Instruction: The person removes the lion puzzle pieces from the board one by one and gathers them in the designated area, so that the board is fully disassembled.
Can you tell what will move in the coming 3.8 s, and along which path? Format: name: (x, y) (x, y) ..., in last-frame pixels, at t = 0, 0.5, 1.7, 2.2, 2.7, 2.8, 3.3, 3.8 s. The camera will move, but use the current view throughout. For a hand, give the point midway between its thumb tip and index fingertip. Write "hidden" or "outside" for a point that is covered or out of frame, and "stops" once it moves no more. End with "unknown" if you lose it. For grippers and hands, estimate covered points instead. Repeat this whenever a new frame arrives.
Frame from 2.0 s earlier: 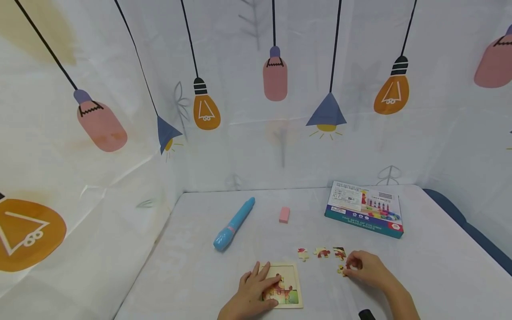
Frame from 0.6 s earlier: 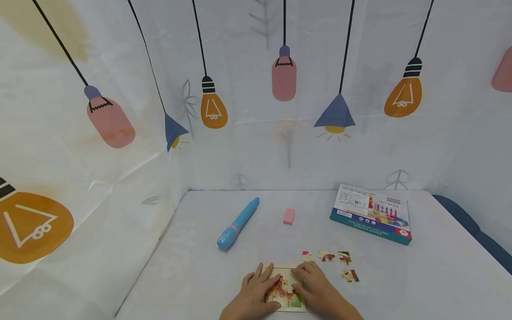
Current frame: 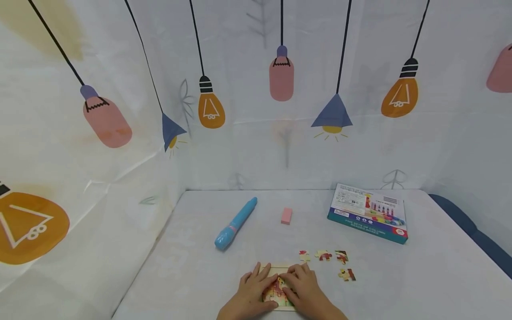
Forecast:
lion face puzzle piece: (281, 284) (281, 284) (280, 283) (281, 282) (281, 285) (281, 283) (297, 270) (319, 263)
right hand: (281, 288) (279, 286) (279, 286) (280, 286) (284, 285) (285, 283) (301, 267) (323, 260)

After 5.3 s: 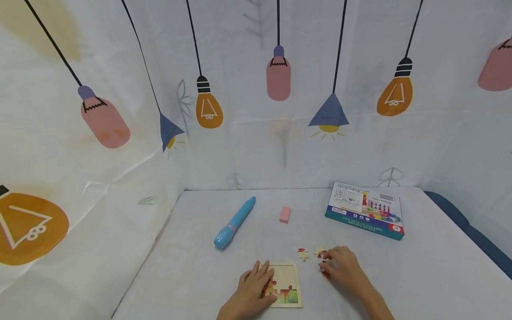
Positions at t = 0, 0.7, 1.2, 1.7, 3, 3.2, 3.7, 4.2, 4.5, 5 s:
right hand: (323, 267) (287, 286) (273, 290) (272, 288) (271, 293) stops

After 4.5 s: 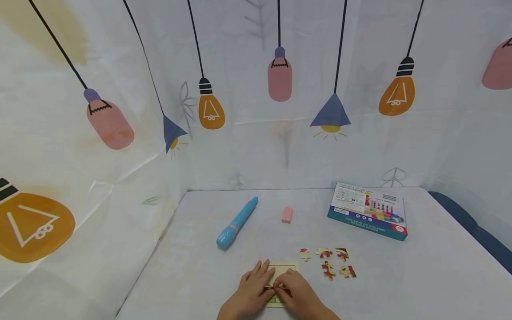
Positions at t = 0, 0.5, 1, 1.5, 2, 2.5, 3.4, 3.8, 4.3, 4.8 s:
red and dark green puzzle piece: (270, 287) (269, 286) (270, 286) (269, 286) (271, 281) (270, 285) (298, 271) (312, 265) (310, 271) (310, 272)
right hand: (275, 294) (273, 293) (273, 293) (273, 292) (274, 284) (270, 291) (302, 274) (316, 269) stops

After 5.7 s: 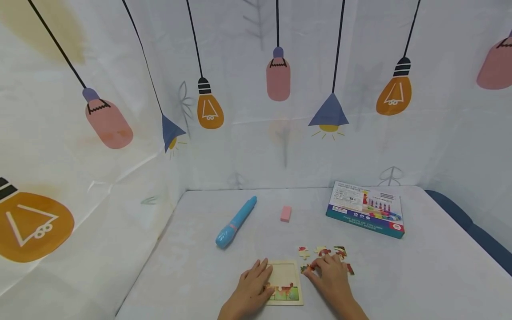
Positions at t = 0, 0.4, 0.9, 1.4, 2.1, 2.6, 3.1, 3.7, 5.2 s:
green corner puzzle piece: (292, 292) (292, 292) (292, 292) (292, 292) (292, 293) (294, 293) (293, 293) (293, 293) (321, 277)
right hand: (309, 276) (310, 276) (311, 275) (301, 279) (295, 299) (295, 303) (294, 302) (295, 299) (326, 277)

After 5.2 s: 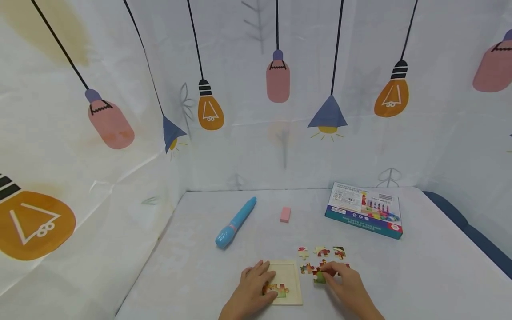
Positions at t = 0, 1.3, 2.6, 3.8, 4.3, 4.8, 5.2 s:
green corner puzzle piece: (320, 276) (352, 287) stops
right hand: (324, 277) (358, 286) (354, 290) (299, 291) (287, 298) stops

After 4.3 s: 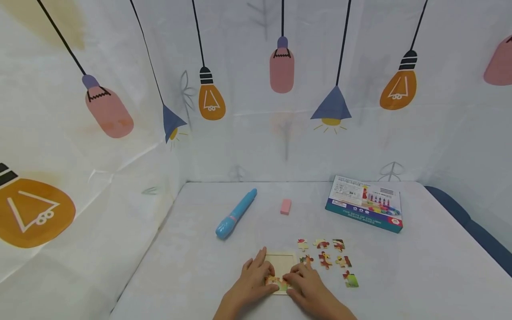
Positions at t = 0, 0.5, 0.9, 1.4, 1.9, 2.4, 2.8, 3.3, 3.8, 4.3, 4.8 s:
orange and green puzzle piece: (282, 284) (281, 284) (282, 284) (282, 284) (281, 285) (293, 275) (315, 265) (330, 272) stops
right hand: (286, 290) (285, 289) (287, 289) (288, 289) (287, 289) (301, 278) (323, 268) (340, 272) (340, 277) stops

